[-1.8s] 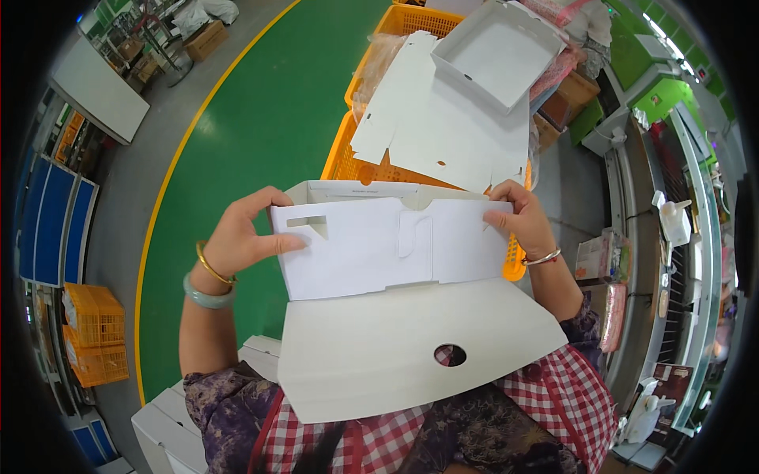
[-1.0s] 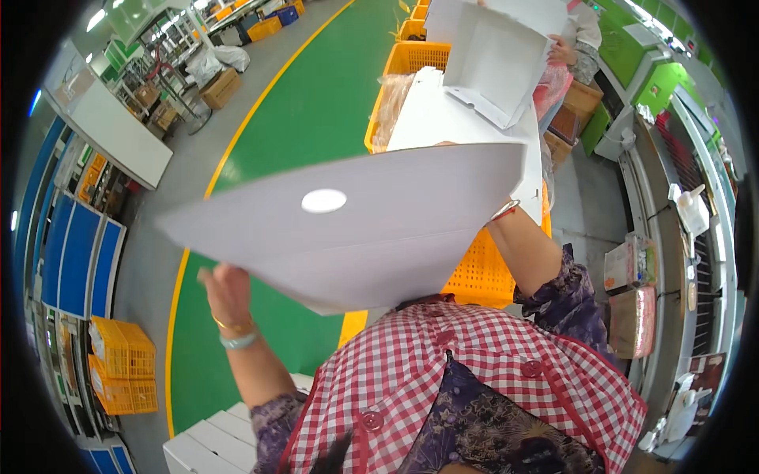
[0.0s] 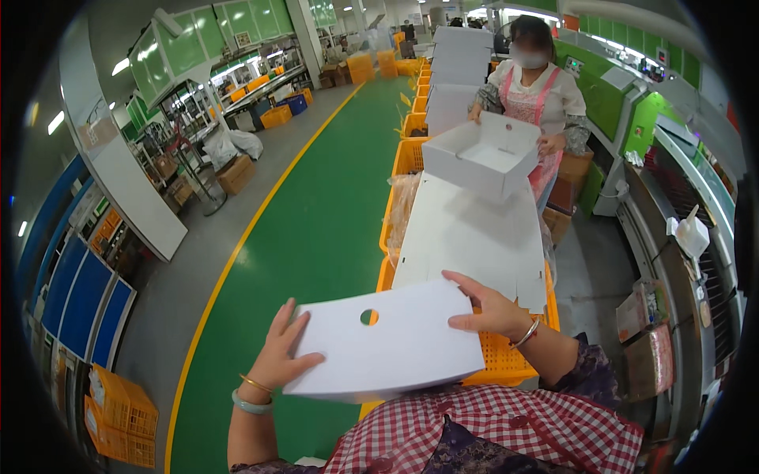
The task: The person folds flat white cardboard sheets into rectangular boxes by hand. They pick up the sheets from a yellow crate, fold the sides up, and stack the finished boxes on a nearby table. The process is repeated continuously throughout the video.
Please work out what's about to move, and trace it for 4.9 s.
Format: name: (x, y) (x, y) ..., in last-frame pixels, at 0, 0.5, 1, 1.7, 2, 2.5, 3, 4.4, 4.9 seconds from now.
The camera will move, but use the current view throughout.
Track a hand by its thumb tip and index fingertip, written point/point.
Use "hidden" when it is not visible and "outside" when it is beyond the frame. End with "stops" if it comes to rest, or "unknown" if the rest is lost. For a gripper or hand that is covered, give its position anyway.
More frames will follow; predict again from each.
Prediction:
white cardboard box: (385, 340) (390, 386) (335, 291) (408, 316) (409, 316) (408, 315) (411, 316) (419, 314) (420, 315)
left hand: (319, 357)/(305, 315) (342, 388)/(334, 384) (342, 388)/(323, 392) (403, 385)/(396, 386) (403, 385)/(396, 386) (403, 387)/(397, 387) (398, 395)/(395, 390) (392, 394)/(386, 394) (407, 388)/(403, 384)
right hand: (452, 326)/(445, 278) (456, 358)/(454, 348) (426, 353)/(430, 343) (462, 371)/(462, 361) (458, 373)/(461, 361) (458, 373)/(470, 362) (472, 374)/(475, 370) (485, 376)/(479, 373) (471, 379)/(470, 374)

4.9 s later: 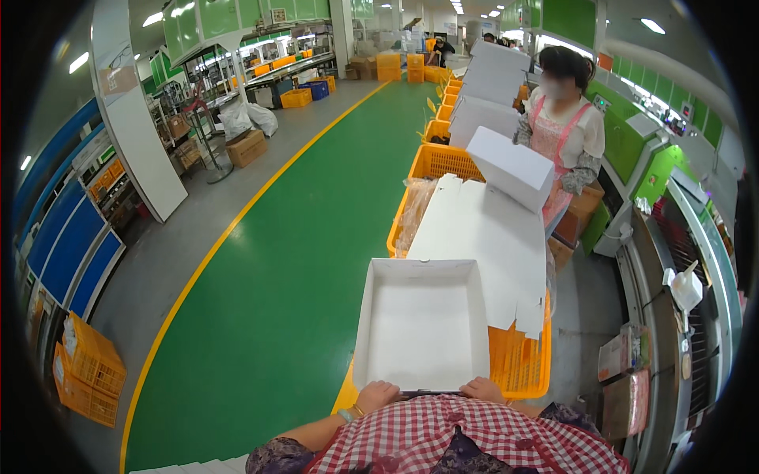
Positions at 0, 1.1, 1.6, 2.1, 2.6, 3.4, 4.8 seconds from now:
white cardboard box: (422, 327) (427, 323) (425, 321) (422, 330) (237, 383) hidden hidden
left hand: (399, 399)/(395, 395) (415, 392)/(409, 388) (398, 390)/(391, 388) (407, 385)/(395, 383) outside unknown
right hand: (463, 398)/(463, 392) (449, 391)/(455, 387) (448, 391)/(455, 386) (458, 379)/(463, 376) (371, 411)/(371, 412) unknown

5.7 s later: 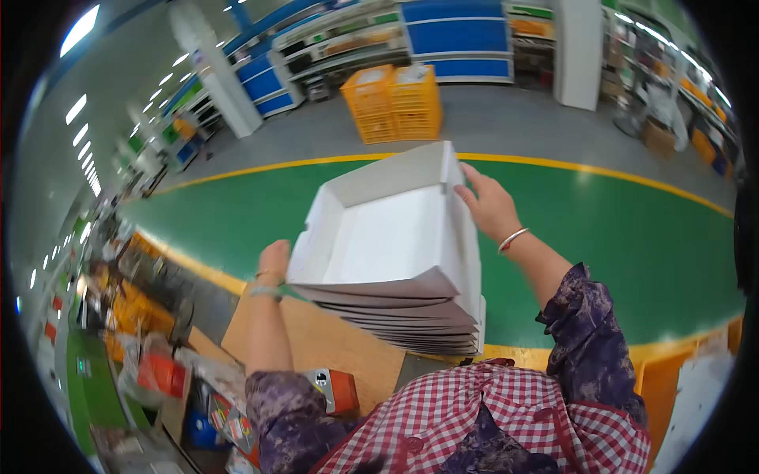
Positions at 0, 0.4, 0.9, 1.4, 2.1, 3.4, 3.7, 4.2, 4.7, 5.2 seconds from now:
white cardboard box: (382, 228) (465, 222) hidden hidden hidden hidden hidden hidden hidden hidden
left hand: (284, 242)/(286, 243) (416, 281)/(421, 255) (660, 378)/(657, 377) (673, 354)/(668, 351) (687, 355)/(685, 353) unknown
right hand: (460, 192)/(465, 174) (552, 363)/(551, 358) (657, 454)/(658, 453) outside unknown

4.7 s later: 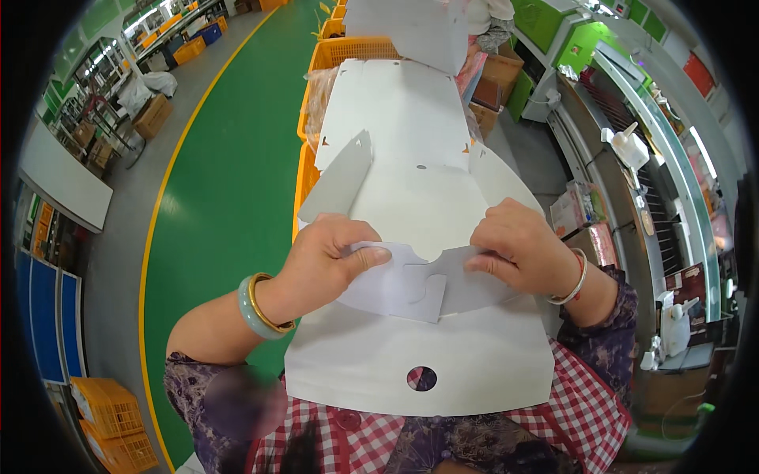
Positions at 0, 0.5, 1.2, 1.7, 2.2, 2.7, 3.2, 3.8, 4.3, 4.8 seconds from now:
white cardboard box: (417, 249) (413, 259) (410, 237) (412, 223) (395, 216) (377, 202) (372, 186) (362, 182) (356, 176) (356, 175)
left hand: (385, 263)/(377, 256) (373, 284)/(350, 261) (337, 275)/(325, 252) (319, 296)/(332, 267) (322, 281)/(319, 275) (307, 256)/(296, 253) (328, 247)/(319, 245) (343, 262)/(337, 259) (351, 258)/(343, 252) (349, 256)/(341, 251)
right hand: (472, 271)/(487, 257) (468, 276)/(483, 263) (497, 276)/(509, 255) (478, 286)/(484, 283) (495, 267)/(487, 264) (442, 259)/(454, 257) (413, 268)/(414, 246) (408, 255)/(408, 250) (410, 246)/(417, 235) (416, 243)/(427, 232)

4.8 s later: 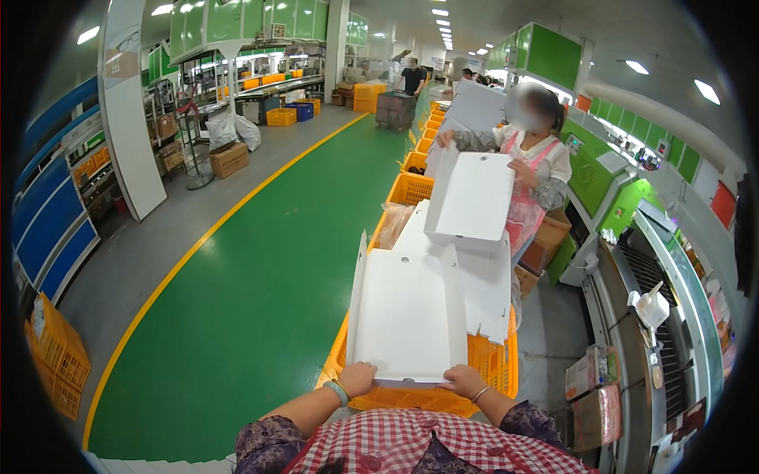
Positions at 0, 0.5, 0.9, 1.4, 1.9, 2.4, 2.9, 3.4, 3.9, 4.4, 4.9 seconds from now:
white cardboard box: (407, 318) (409, 318) (416, 314) (412, 322) (412, 324) (417, 322) (420, 327) (423, 328) (429, 323) (416, 302) (383, 315)
left hand: (376, 382)/(370, 376) (379, 385)/(370, 376) (375, 378)/(369, 369) (376, 389)/(364, 380) (373, 392)/(362, 387) (372, 395)/(363, 391) (371, 391)/(367, 389) (371, 392)/(367, 389) (404, 404)/(400, 404) (390, 395)/(387, 387) (294, 312)/(291, 303)
right hand: (439, 388)/(451, 381) (440, 388)/(448, 385) (440, 388)/(448, 385) (440, 396)/(449, 392) (449, 398)/(454, 395) (446, 409)/(451, 407) (440, 406)/(441, 402) (438, 408)/(443, 407) (433, 366)/(432, 365) (386, 335)/(384, 331) (476, 351)/(460, 330)

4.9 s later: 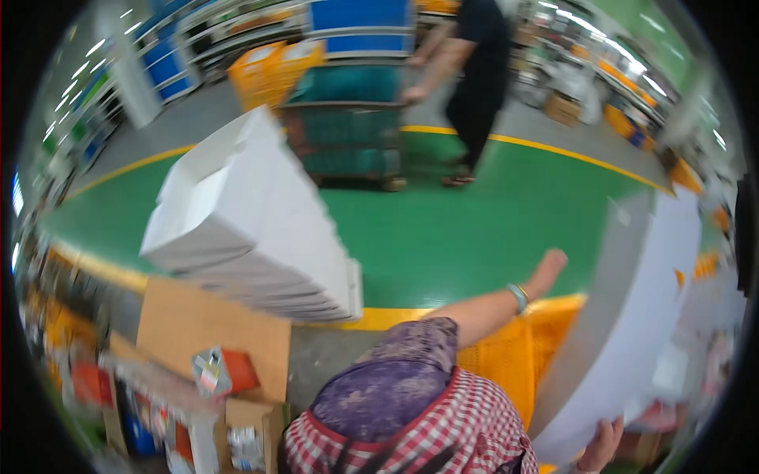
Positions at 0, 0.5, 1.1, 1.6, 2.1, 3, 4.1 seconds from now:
white cardboard box: (611, 332) (605, 354) (614, 369) (566, 409) (579, 399) (589, 421) (560, 396)
left hand: (562, 258)/(560, 250) (590, 215)/(595, 222) (631, 256)/(633, 263) (590, 331)/(601, 330) (592, 363)/(595, 361) (601, 386)/(598, 386) (569, 355)/(582, 341)
right hand: (608, 421)/(618, 398) (573, 446)/(580, 431) outside/(610, 473) (566, 463)/(588, 459) (602, 428)/(614, 427) (629, 428)/(634, 432) (570, 434)/(591, 434)

